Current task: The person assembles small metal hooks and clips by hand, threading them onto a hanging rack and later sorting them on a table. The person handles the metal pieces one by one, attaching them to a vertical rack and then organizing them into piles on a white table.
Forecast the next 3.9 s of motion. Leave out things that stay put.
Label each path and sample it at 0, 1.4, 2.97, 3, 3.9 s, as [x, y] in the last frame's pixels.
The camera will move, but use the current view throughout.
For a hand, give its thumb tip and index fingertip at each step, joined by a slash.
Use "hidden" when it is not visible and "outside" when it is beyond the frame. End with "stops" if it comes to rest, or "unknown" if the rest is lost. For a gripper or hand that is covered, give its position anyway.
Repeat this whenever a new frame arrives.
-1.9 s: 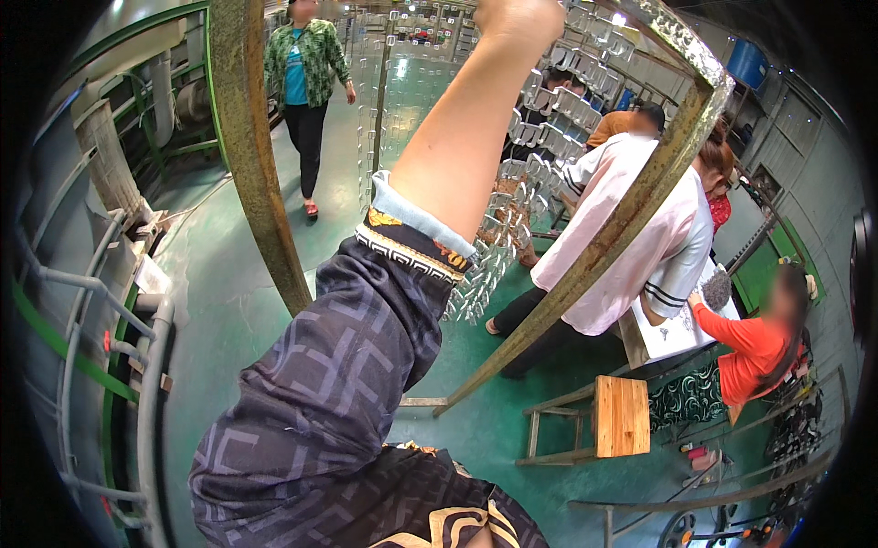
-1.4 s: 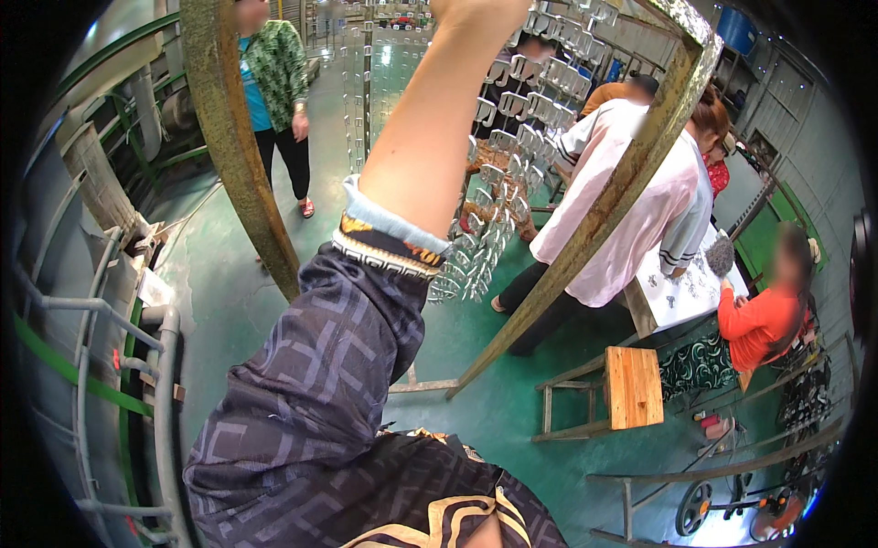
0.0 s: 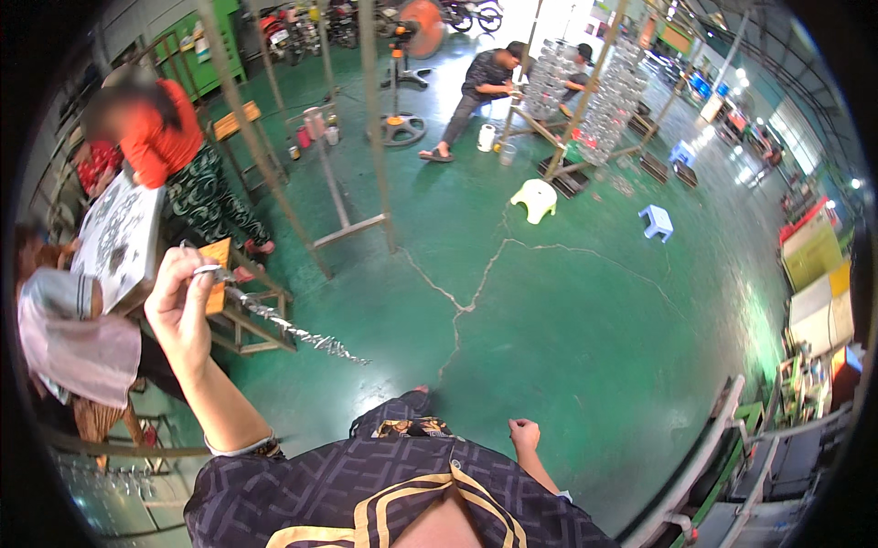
long string of silver clips and hooks: [274, 318] [612, 101] [609, 86] [609, 86] hidden
left hand: [210, 275]/[206, 266] [613, 82]/[613, 81] [607, 72]/[605, 71] [607, 72]/[605, 71] [599, 92]/[598, 90]
right hand: [510, 422]/[514, 424] [651, 273]/[649, 278] [645, 212]/[644, 216] stops

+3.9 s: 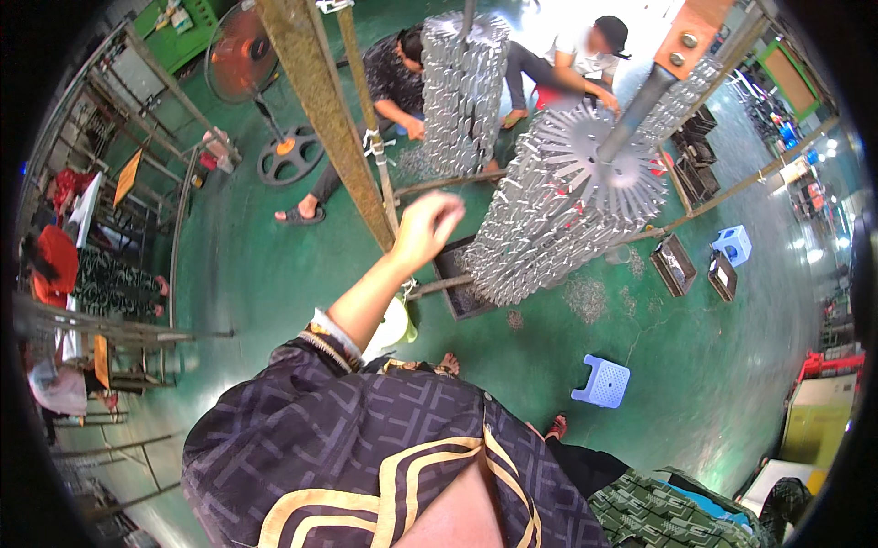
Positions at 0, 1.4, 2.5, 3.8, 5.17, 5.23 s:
left hand: [458, 221]/[459, 212] [293, 457]/[297, 457] [207, 318]/[209, 320] [226, 130]/[228, 130] [256, 91]/[258, 92] [254, 91]/[257, 92]
right hand: [522, 425]/[520, 426] [320, 358]/[327, 355] [246, 244]/[250, 244] [238, 189]/[239, 196] [230, 184]/[232, 186] [229, 184]/[230, 187]

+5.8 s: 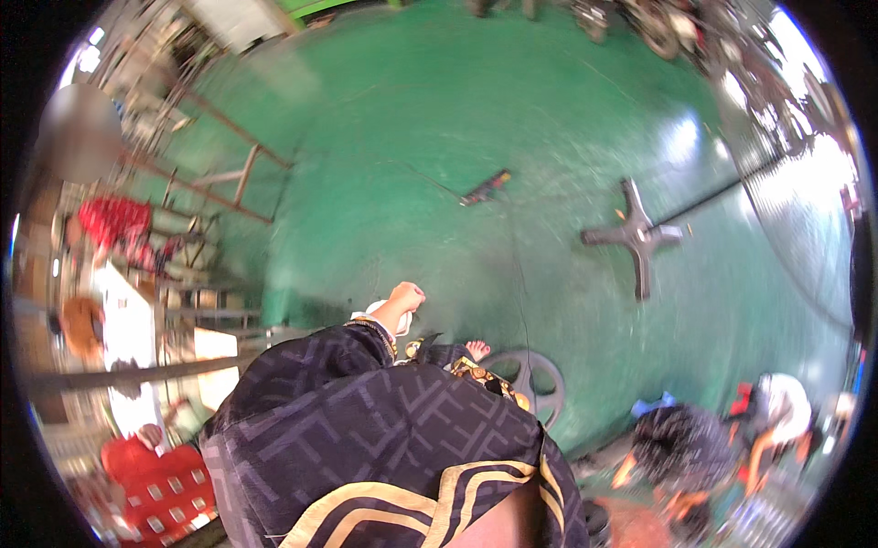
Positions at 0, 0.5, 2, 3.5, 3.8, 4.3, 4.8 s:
left hand: [424, 301]/[424, 299] [409, 291]/[410, 288] [275, 296]/[277, 301] [272, 293]/[282, 300] [251, 273]/[261, 277] [258, 247]/[266, 253] [223, 290]/[220, 308]
right hand: [560, 399]/[557, 399] [564, 299]/[564, 301] [324, 188]/[331, 187] [245, 306]/[252, 313] [253, 317]/[262, 327] [254, 313]/[265, 324] [242, 305]/[252, 341]

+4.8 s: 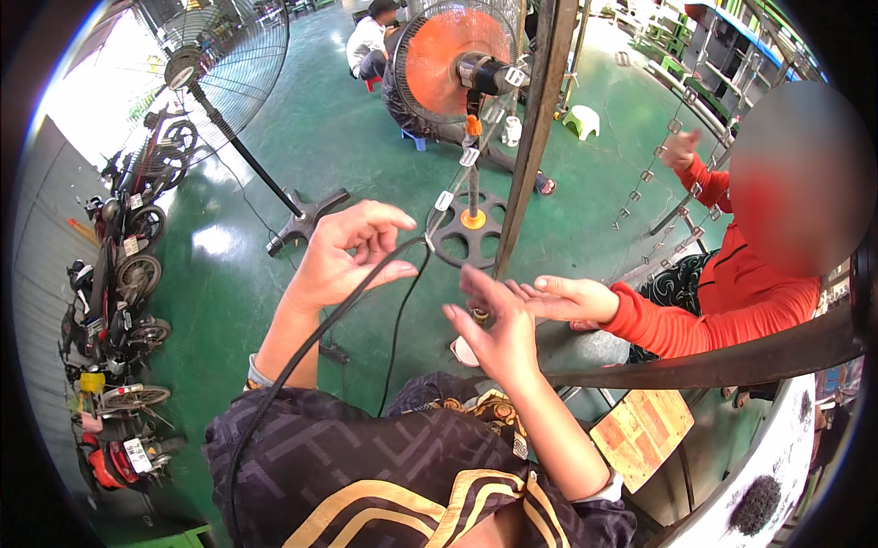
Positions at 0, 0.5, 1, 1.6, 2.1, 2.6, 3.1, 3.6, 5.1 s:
thin chain of silver clips and hooks: [471, 156] [475, 158] [492, 157] [526, 157] [529, 151] [552, 138] [594, 130] [605, 136] [620, 148]
left hand: [410, 274]/[405, 228] [412, 247]/[419, 239] [427, 228]/[431, 218] [421, 285]/[440, 275] [489, 222]/[501, 210] [513, 191]/[510, 186] [519, 175]/[520, 171] [547, 175]/[546, 171] [566, 194]/[565, 191]
right hand: [451, 311]/[471, 272] [441, 248]/[445, 238] [454, 240]/[455, 234] [501, 247]/[500, 243] [502, 227]/[504, 224] [494, 210]/[499, 209] [501, 291]/[507, 289] [502, 445]/[506, 448] [606, 147]/[612, 151]

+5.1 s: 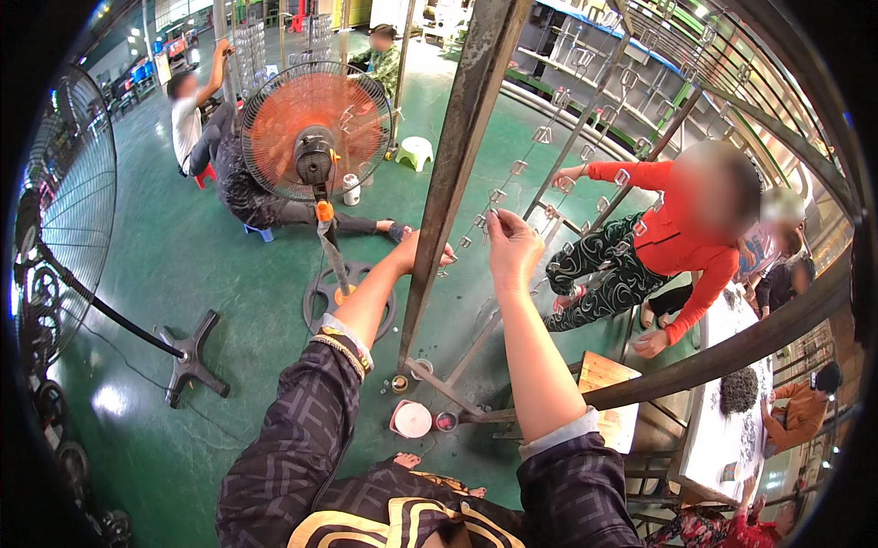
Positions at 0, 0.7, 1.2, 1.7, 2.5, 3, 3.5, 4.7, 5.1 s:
thin chain of silver clips and hooks: [494, 199] [558, 180] [538, 138] [555, 169] [543, 139] [537, 146] [518, 161] hidden hidden
left hand: [451, 262]/[447, 257] [428, 222]/[430, 218] [507, 205]/[505, 185] [517, 159]/[514, 161] [520, 157]/[518, 159] [522, 163]/[520, 162] [485, 227]/[483, 197] outside [420, 487]/[421, 481]
right hand: [490, 214]/[495, 212] [515, 198]/[514, 200] [519, 183]/[521, 185] [528, 189]/[532, 179] [537, 143]/[528, 141] [538, 159]/[528, 155] [529, 339]/[522, 331] outside [438, 519]/[435, 517]

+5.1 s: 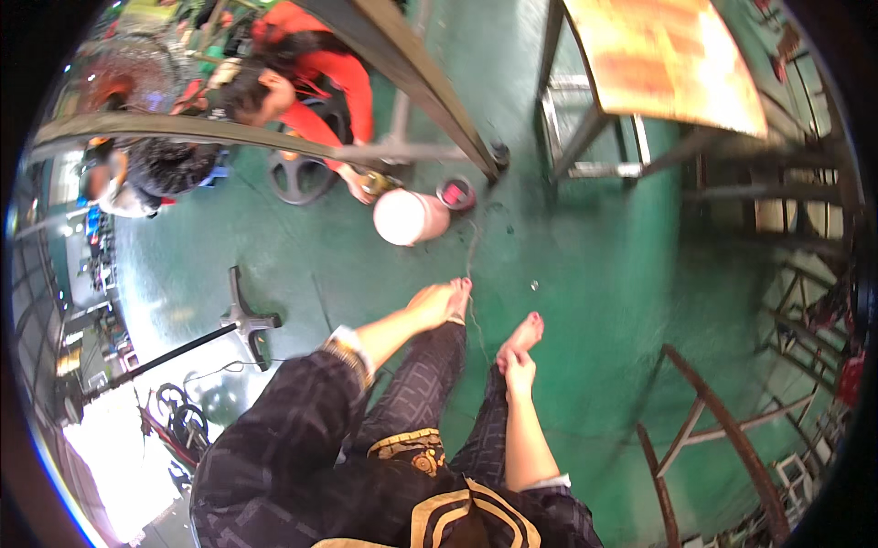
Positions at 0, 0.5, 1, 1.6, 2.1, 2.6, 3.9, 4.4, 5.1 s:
small metal clip: [534, 285] hidden hidden [515, 269] [510, 253] [774, 83] hidden hidden hidden
left hand: [456, 311]/[455, 300] [540, 290]/[542, 285] [530, 289]/[533, 286] [510, 274]/[511, 271] [499, 248]/[518, 234] [767, 88]/[758, 90] [672, 1]/outside [685, 37]/[669, 28] [719, 28]/[704, 24]
right hand: [508, 347]/[507, 345] [507, 309]/[515, 300] [502, 303]/[508, 294] [536, 290]/[539, 285] [701, 359]/[699, 357] unknown

